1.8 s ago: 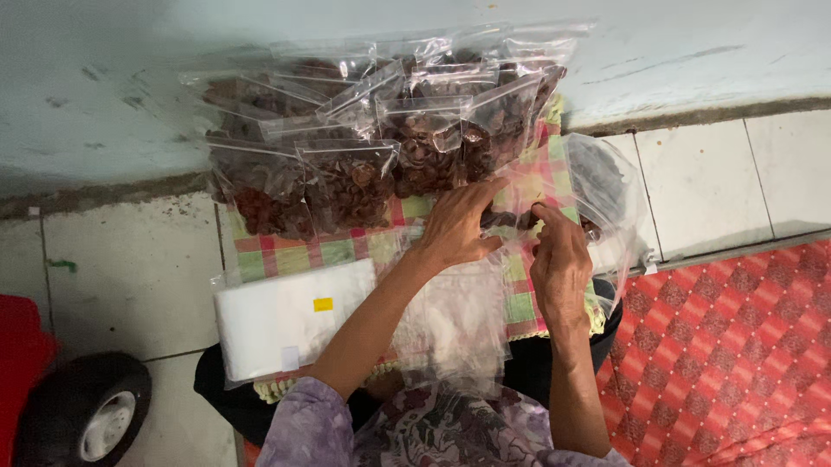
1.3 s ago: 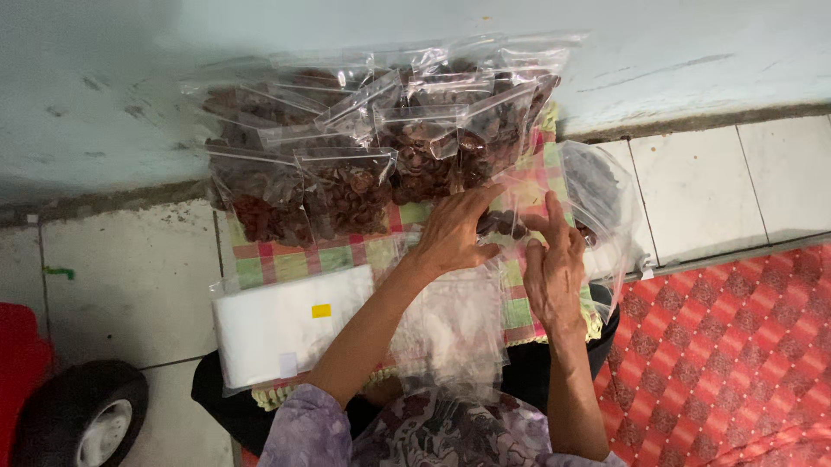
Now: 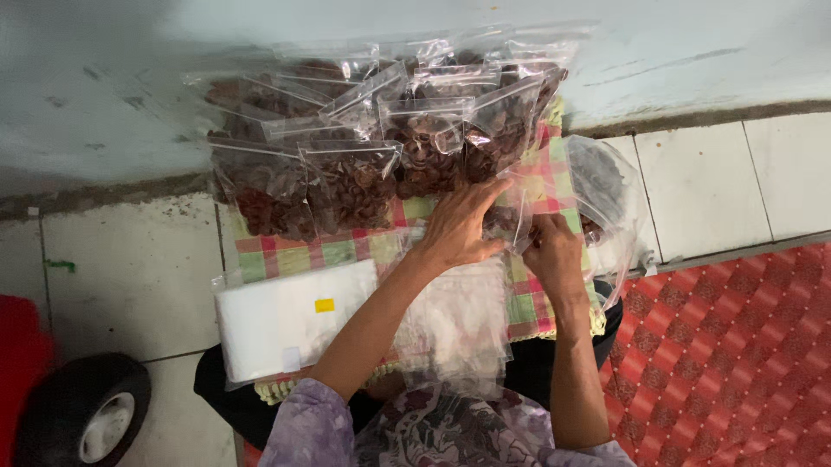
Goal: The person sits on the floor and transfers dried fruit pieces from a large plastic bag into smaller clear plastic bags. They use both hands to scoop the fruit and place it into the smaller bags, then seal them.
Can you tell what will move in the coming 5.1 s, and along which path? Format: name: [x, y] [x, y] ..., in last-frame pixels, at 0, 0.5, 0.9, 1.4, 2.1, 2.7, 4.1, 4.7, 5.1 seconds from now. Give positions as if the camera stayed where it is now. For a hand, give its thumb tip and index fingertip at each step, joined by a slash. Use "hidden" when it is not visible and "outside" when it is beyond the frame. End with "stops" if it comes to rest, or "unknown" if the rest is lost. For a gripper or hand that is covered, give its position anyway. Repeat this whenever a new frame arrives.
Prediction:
small clear zip bag of dried fruit: [497, 222] [498, 221] [498, 221] [498, 221] [496, 220] [473, 203] [498, 219] [501, 201] [514, 199]
left hand: [500, 245]/[511, 179] [499, 244]/[510, 180] [498, 248]/[512, 182] [501, 246]/[512, 180] [502, 252]/[508, 186] [494, 234]/[488, 162] [474, 181]/[479, 150] [464, 178]/[473, 173] [472, 188]/[472, 184]
right hand: [531, 234]/[531, 226] [547, 231]/[562, 215] [534, 228]/[537, 212] [536, 230]/[547, 191] [517, 239]/[544, 199] [543, 227]/[550, 208] [540, 226]/[543, 224] [548, 217]/[552, 215] [563, 217]/[565, 214]

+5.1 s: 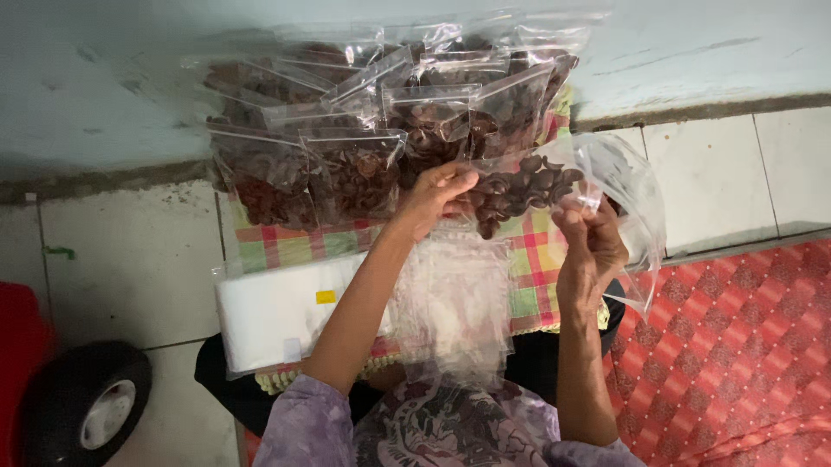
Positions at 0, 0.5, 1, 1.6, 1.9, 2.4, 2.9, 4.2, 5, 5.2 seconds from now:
small clear zip bag of dried fruit: [519, 191] [508, 203] [502, 198] [492, 207] [492, 204] [497, 205] [487, 201] [489, 205] [458, 262] [455, 255]
left hand: [476, 179]/[476, 175] [461, 165]/[467, 176] [487, 207]/[490, 186] [480, 209]/[482, 185] [481, 187]/[482, 180] [469, 176]/[482, 182] [472, 207]/[479, 185] [480, 208]/[485, 193] [482, 239]/[485, 226] [477, 232]/[477, 220]
right hand: [570, 210]/[572, 207] [559, 225]/[559, 221] [549, 220]/[552, 211] [525, 231]/[526, 222] [535, 225]/[530, 223] [548, 222]/[537, 222] [535, 242]/[531, 224] [532, 240]/[530, 216] [496, 246]/[508, 201] [502, 238]/[520, 197]

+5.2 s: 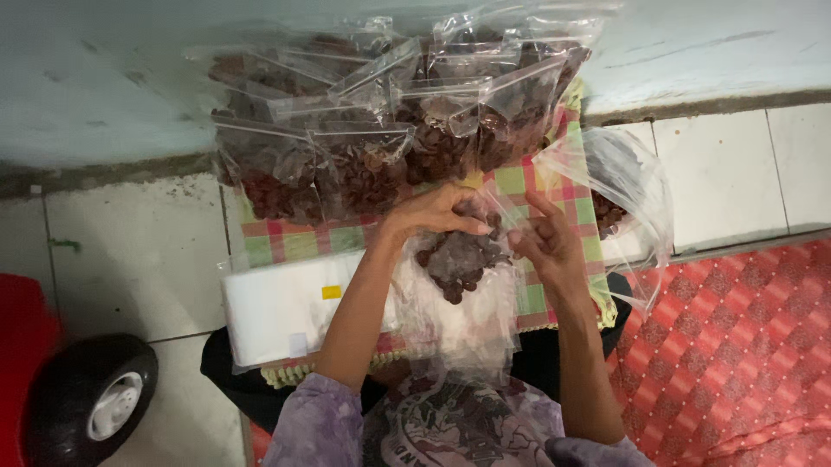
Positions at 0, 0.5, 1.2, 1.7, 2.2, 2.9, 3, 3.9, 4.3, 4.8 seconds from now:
small clear zip bag of dried fruit: [464, 253] [450, 250] [449, 250] [458, 234] [479, 228] [503, 237] [506, 239] [504, 257] stops
left hand: [487, 230]/[486, 217] [494, 210]/[493, 207] [485, 214]/[484, 207] [497, 185]/[495, 184] [509, 184]/[512, 181] [514, 212]/[506, 215] [509, 223]/[503, 223] [498, 235]/[499, 244] [495, 247]/[488, 258] [484, 239]/[478, 244]
right hand: [512, 236]/[531, 195] [502, 223]/[499, 224] [489, 221]/[487, 213] [508, 203]/[510, 196] [528, 201]/[528, 199] [528, 217]/[529, 210] [526, 224]/[526, 221] [528, 248]/[526, 239] [517, 248]/[519, 246] [536, 239]/[538, 237]

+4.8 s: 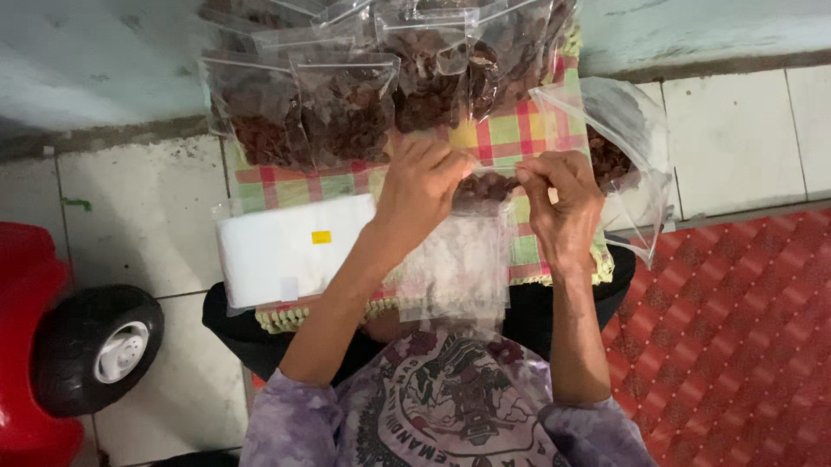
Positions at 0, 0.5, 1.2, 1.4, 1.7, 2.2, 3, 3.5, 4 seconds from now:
small clear zip bag of dried fruit: [486, 187] [471, 125] [427, 103] stops
empty clear zip bag: hidden hidden hidden hidden hidden [447, 225] [459, 224] [471, 212] [441, 192]
left hand: [465, 166]/[460, 171] [443, 98]/[451, 80] [377, 146]/[362, 90] [426, 216]/[408, 162] [460, 260]/[449, 207] [472, 281]/[468, 228] [449, 234]/[454, 230] [457, 222]/[455, 218] [412, 201]/[419, 189]
right hand: [521, 168]/[522, 165] [479, 147]/[495, 132] [445, 132]/[487, 83] [480, 172]/[500, 132] [511, 233]/[518, 206] [493, 239]/[491, 218] [494, 238]/[506, 211] [494, 230]/[522, 189] [500, 226]/[521, 194]

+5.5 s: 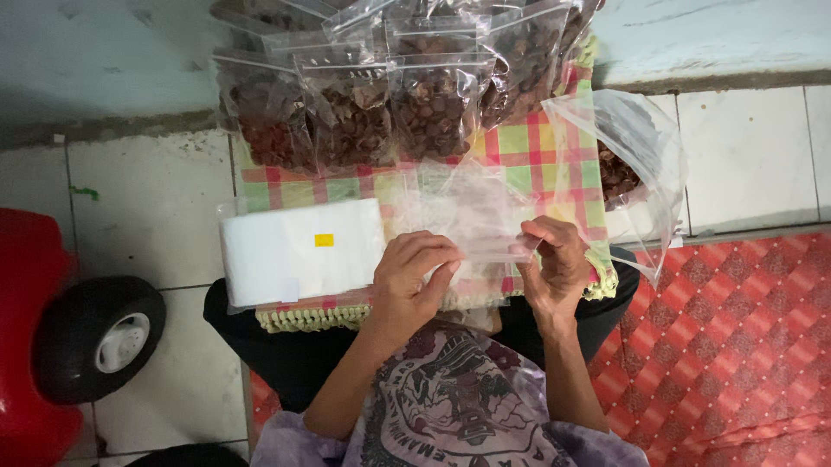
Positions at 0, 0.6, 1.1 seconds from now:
empty clear zip bag: [476, 223] [479, 211] [480, 204]
left hand: [459, 260]/[462, 258] [456, 243]/[457, 241] [463, 238]/[457, 234]
right hand: [513, 248]/[528, 224] [477, 254]/[485, 231] [462, 251]/[467, 224]

